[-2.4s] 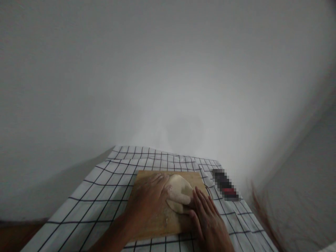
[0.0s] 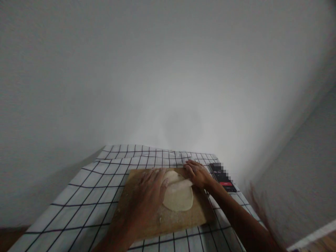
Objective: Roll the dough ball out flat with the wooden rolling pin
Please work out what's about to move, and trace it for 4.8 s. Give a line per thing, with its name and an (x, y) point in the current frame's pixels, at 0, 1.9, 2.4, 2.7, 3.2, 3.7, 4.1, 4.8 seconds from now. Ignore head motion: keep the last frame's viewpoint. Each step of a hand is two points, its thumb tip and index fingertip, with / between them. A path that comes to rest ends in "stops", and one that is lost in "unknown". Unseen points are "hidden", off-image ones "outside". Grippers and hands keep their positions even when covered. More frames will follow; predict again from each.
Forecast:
wooden rolling pin: (178, 185) (171, 175) (170, 183) (169, 188) (172, 200) (171, 210) (173, 190) (173, 172)
left hand: (166, 183)/(167, 173) (157, 165)/(162, 164) (155, 180)/(160, 172) (154, 190)/(160, 178) (149, 217)/(158, 194) (148, 232)/(157, 205) (160, 193)/(164, 178) (163, 163)/(165, 160)
right hand: (187, 167)/(183, 169) (185, 167)/(184, 169) (184, 175)/(181, 175) (186, 186)/(183, 178) (197, 213)/(188, 192) (200, 221)/(187, 205) (188, 185)/(185, 179) (183, 160)/(182, 161)

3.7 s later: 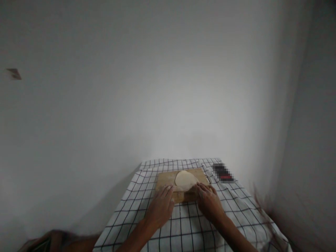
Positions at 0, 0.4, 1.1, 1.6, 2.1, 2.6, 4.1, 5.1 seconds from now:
wooden rolling pin: (183, 189) (185, 181) (186, 173) (188, 177) (186, 180) (185, 170) (192, 160) (189, 161)
left hand: (172, 199)/(175, 187) (177, 182)/(179, 175) (178, 167)/(180, 165) (180, 175)/(181, 167) (180, 187)/(182, 176) (178, 169)/(180, 165) unknown
right hand: (201, 194)/(193, 187) (194, 177)/(193, 175) (192, 164)/(192, 165) (195, 170)/(194, 170) (197, 180)/(193, 176) (189, 160)/(190, 162) (195, 165)/(194, 166) (194, 167)/(193, 167)

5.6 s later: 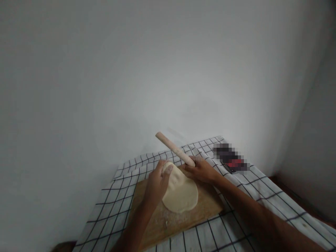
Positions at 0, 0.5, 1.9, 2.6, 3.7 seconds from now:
pale dough: (180, 190) (178, 194) (170, 193) (171, 198) (167, 194)
wooden rolling pin: (178, 151) (173, 166) (175, 158) (172, 169) (176, 159)
left hand: (170, 165)/(170, 168) (169, 175)/(170, 175) (159, 173)/(162, 170) (173, 176)/(175, 175) (172, 176)/(173, 178)
right hand: (184, 166)/(186, 168) (183, 181)/(187, 181) (178, 179)/(184, 179) (179, 186)/(186, 186) (173, 182)/(182, 181)

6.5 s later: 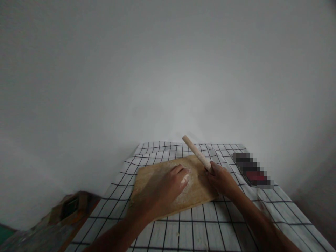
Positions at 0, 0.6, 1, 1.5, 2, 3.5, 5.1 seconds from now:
pale dough: (182, 181) (177, 183) (182, 184) (178, 181) (180, 186) (183, 182) (172, 194)
wooden rolling pin: (200, 155) (200, 155) (205, 153) (204, 153) (205, 153) (204, 155) (182, 170)
left hand: (185, 180)/(192, 178) (186, 163)/(190, 154) (191, 162)/(195, 159) (178, 156)/(180, 151) (195, 160)/(195, 149) (190, 183)/(183, 178) (175, 197)/(176, 198)
right hand: (209, 172)/(208, 171) (209, 172)/(208, 172) (209, 169)/(208, 169) (210, 170)/(210, 171) (211, 171)/(210, 171) (207, 168)/(211, 173) (197, 181)/(193, 170)

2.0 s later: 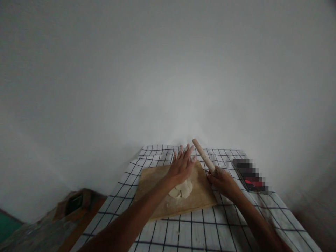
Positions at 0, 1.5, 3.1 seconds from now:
pale dough: (181, 188) (184, 184) (174, 196)
wooden rolling pin: (206, 158) (204, 160) (183, 173)
left hand: (196, 164)/(196, 154) (190, 186)/(184, 180) (176, 198)/(177, 199)
right hand: (211, 176)/(210, 176) (207, 173)/(211, 177) (197, 184)/(193, 174)

